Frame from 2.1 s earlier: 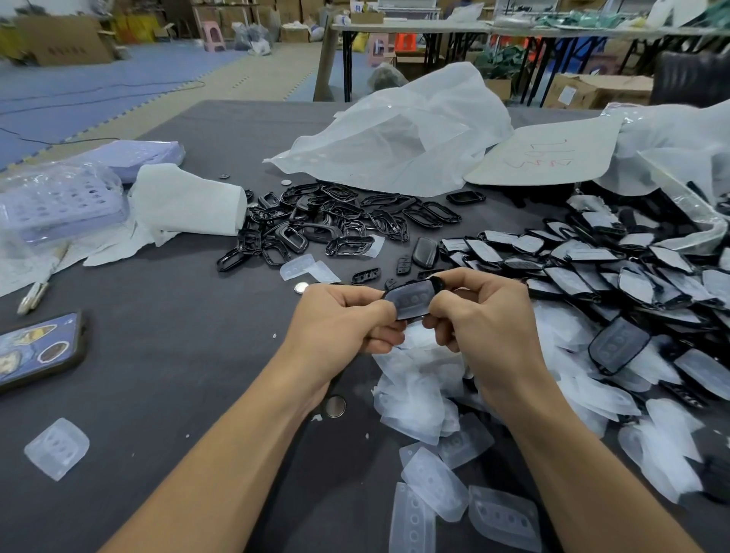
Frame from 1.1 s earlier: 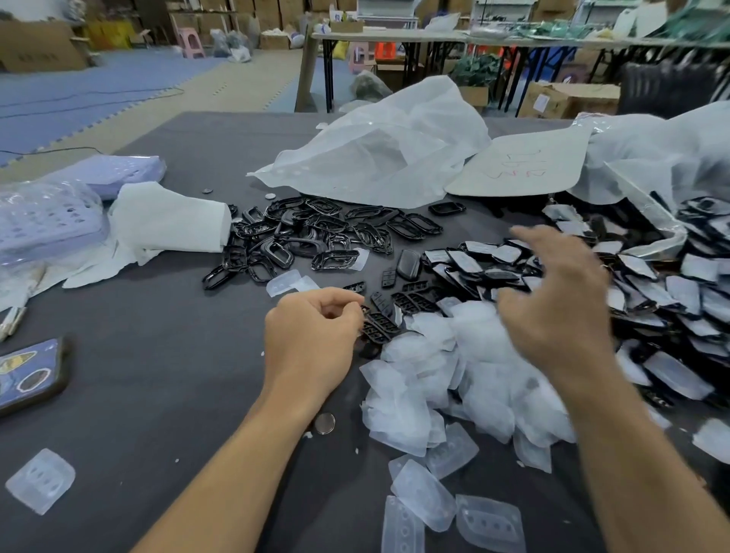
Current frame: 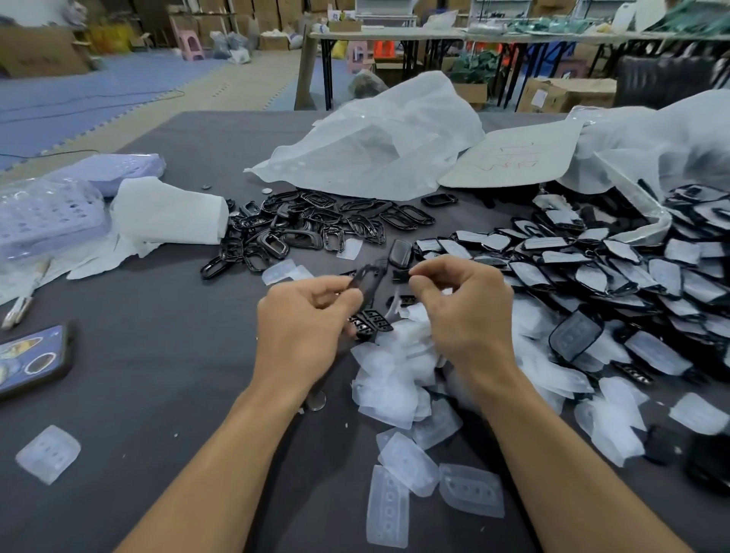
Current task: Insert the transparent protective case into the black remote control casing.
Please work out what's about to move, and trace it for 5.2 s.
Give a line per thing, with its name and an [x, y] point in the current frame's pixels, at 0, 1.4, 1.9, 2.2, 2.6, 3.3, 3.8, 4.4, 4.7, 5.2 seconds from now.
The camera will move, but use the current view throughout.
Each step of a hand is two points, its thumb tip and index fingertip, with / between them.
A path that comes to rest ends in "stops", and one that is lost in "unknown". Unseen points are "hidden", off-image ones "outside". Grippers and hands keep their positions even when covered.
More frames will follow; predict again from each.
black remote casing frame: [366, 282] [374, 257] [386, 275] [379, 266] [368, 259] [355, 288] [377, 294] [380, 288] [375, 302] [395, 279]
black button insert: [401, 275] [393, 282] [415, 268] [399, 276] [376, 269] [362, 288] [379, 292] [382, 287] [376, 299] [395, 277]
left hand: [358, 290]/[360, 281] [353, 275]/[362, 275] [369, 297]/[380, 295] [379, 287]/[392, 296] [367, 278]/[392, 294] [352, 283]/[348, 268] [383, 297]/[381, 267] [380, 290]/[379, 267] [377, 295]/[381, 280] [382, 288]/[399, 274]
right hand: [413, 279]/[407, 276] [397, 278]/[386, 266] [410, 281]/[419, 272] [397, 274]/[397, 281] [374, 286]/[378, 290] [370, 310]/[353, 289] [392, 285]/[389, 282] [393, 293]/[393, 285] [387, 302]/[380, 299] [402, 284]/[400, 281]

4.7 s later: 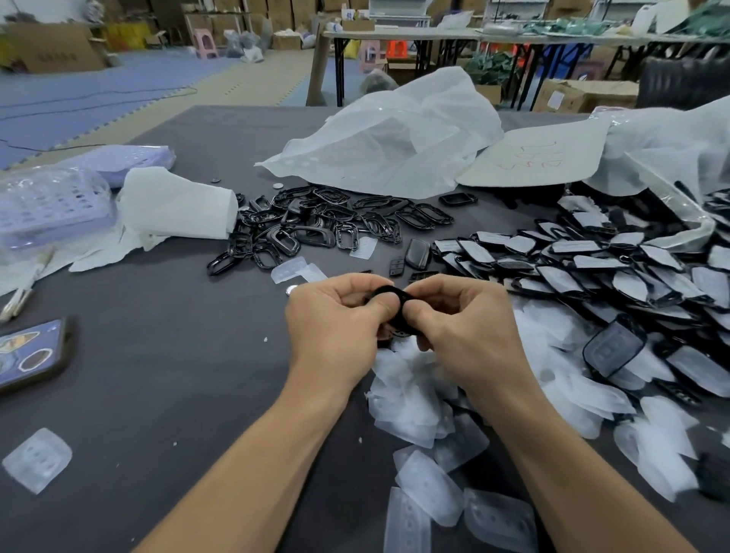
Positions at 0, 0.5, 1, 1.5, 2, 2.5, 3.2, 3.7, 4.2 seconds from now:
black remote casing frame: [395, 307] [417, 282] [340, 279] [341, 285] [357, 290] [370, 297] [381, 297] [382, 298] [398, 306]
black button insert: [395, 303] [416, 280] [340, 278] [341, 282] [357, 288] [370, 294] hidden hidden hidden
transparent protective case: hidden hidden hidden hidden [423, 289] [410, 306] [397, 303] [404, 304] [397, 300]
left hand: [395, 299]/[402, 282] [402, 291]/[420, 276] [335, 281]/[347, 275] [337, 280]/[353, 270] [354, 284]/[368, 275] [365, 291]/[386, 284] [376, 294]/[401, 287] [379, 288]/[400, 282] [406, 294]/[418, 289]
right hand: [406, 307]/[399, 304] [423, 288]/[422, 284] [399, 314]/[399, 322] [364, 357]/[396, 352] [431, 294]/[426, 290] [413, 300]/[412, 283] [407, 306]/[397, 283] [399, 293]/[406, 288] [392, 289]/[404, 296]

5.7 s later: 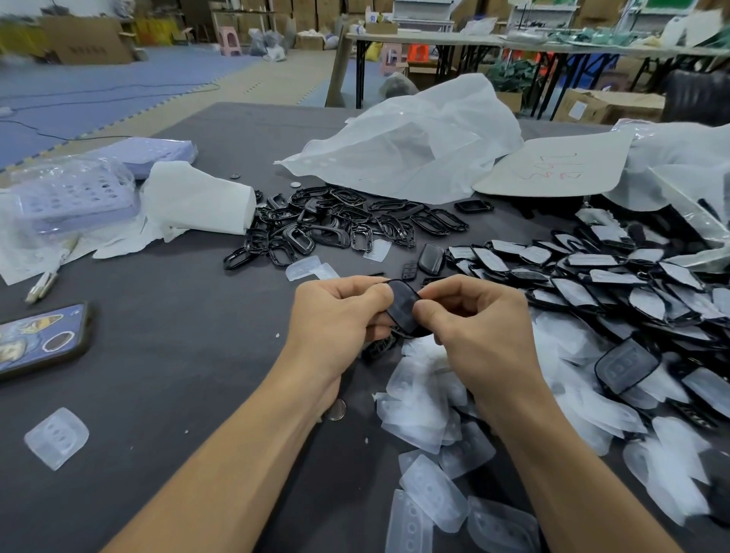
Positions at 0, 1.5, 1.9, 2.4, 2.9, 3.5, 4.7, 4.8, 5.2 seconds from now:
black remote casing frame: [406, 308] [410, 300] [447, 308] hidden hidden hidden hidden hidden hidden
transparent protective case: [404, 306] [406, 300] [441, 307] hidden hidden hidden hidden hidden hidden
black remote casing frame: [360, 238] [360, 238] [360, 238] [360, 238] [382, 259] [412, 288] [365, 263] [368, 262] [392, 274]
black button insert: hidden hidden hidden hidden hidden hidden [400, 306] [406, 294] [428, 265]
left hand: [387, 292]/[398, 291] [383, 302]/[388, 293] [410, 302]/[418, 302] [381, 289]/[391, 280] [372, 255]/[382, 243] [391, 306]/[399, 270] [348, 270]/[342, 267] [349, 272]/[345, 263] [363, 283]/[366, 262]
right hand: [413, 305]/[414, 296] [403, 321]/[406, 278] [431, 326]/[436, 287] [498, 287]/[511, 243] [440, 303]/[435, 284] [432, 307]/[429, 268] [409, 309]/[397, 298] [414, 300]/[403, 288] [434, 277]/[436, 287]

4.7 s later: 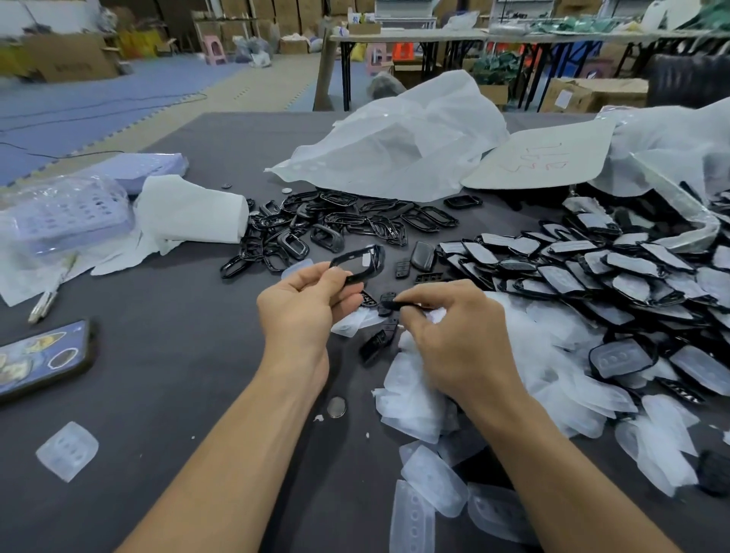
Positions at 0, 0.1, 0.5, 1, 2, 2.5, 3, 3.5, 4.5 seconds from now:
black remote casing frame: [358, 265] [361, 264] [385, 274] [407, 270] [412, 292] [417, 292] [416, 291] [347, 274] [313, 276]
black button insert: [395, 304] [399, 292] [419, 264] [438, 282] [411, 290] [416, 291] [413, 290] [346, 271] [312, 274]
left hand: [342, 272]/[336, 270] [344, 274]/[339, 266] [357, 284]/[359, 264] [385, 292]/[379, 268] [388, 311]/[411, 288] [400, 301]/[408, 285] [395, 289]/[399, 274] [341, 273]/[354, 262] [308, 275]/[320, 257]
right hand: [404, 307]/[391, 297] [408, 297]/[396, 287] [425, 275]/[427, 284] [438, 282]/[441, 259] [417, 292]/[419, 288] [416, 282]/[429, 292] [417, 292]/[423, 292] [441, 279]/[433, 267] [374, 312]/[368, 282]

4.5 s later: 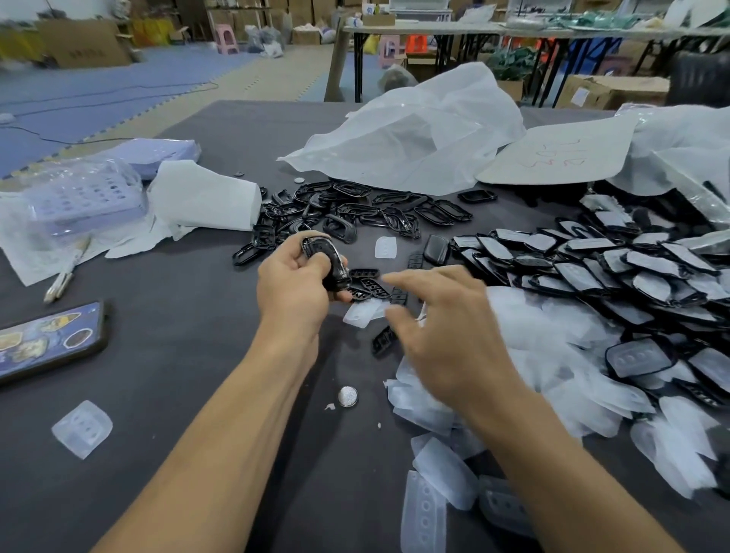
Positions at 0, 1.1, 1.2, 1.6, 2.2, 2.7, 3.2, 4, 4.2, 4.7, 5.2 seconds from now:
black remote casing frame: [326, 263] [362, 275] [368, 279] [397, 291] [422, 284] [420, 283] [420, 272] [423, 282] [417, 284] [427, 282] [429, 284]
black button insert: [325, 261] [361, 273] [368, 277] [395, 287] hidden hidden hidden hidden hidden hidden hidden
left hand: [321, 263]/[334, 244] [353, 272]/[369, 255] [361, 278]/[376, 258] [390, 288]/[402, 266] [415, 288]/[433, 261] [419, 304]/[438, 266] [416, 278]/[436, 247] [402, 285]/[424, 264] [398, 289]/[413, 269] [398, 295]/[418, 267] [413, 288]/[423, 268]
right hand: [388, 301]/[382, 271] [430, 286]/[433, 261] [427, 287]/[438, 270] [423, 276]/[434, 275] [422, 266]/[431, 286] [427, 268]/[443, 295] [435, 260]/[446, 274] [429, 274]/[430, 277] [425, 277]/[425, 277] [433, 279]/[431, 269] [435, 280]/[433, 269]

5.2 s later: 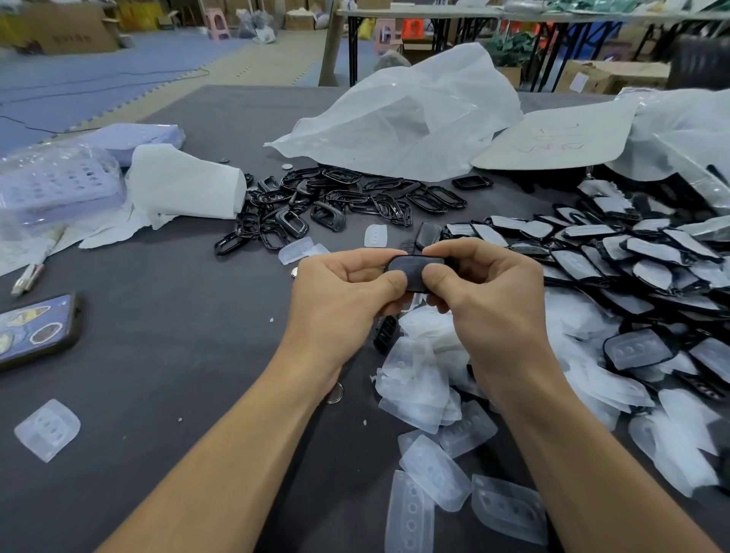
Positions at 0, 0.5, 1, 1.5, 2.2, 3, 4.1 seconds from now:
black remote casing frame: [417, 274] [410, 277] [409, 282] [405, 278] [413, 276] [447, 275] hidden
transparent protective case: [414, 273] [406, 277] [409, 282] [402, 278] [407, 276] [441, 275] hidden
left hand: [402, 278]/[412, 257] [385, 287]/[402, 262] [397, 274]/[418, 268] [387, 271]/[401, 271] [386, 286]/[405, 291] [347, 246]/[364, 264] [375, 214]/[395, 203]
right hand: [425, 270]/[422, 258] [416, 273]/[411, 266] [421, 269]/[413, 272] [419, 274]/[409, 262] [425, 282]/[421, 261] [449, 295]/[439, 255] [436, 299]/[419, 291]

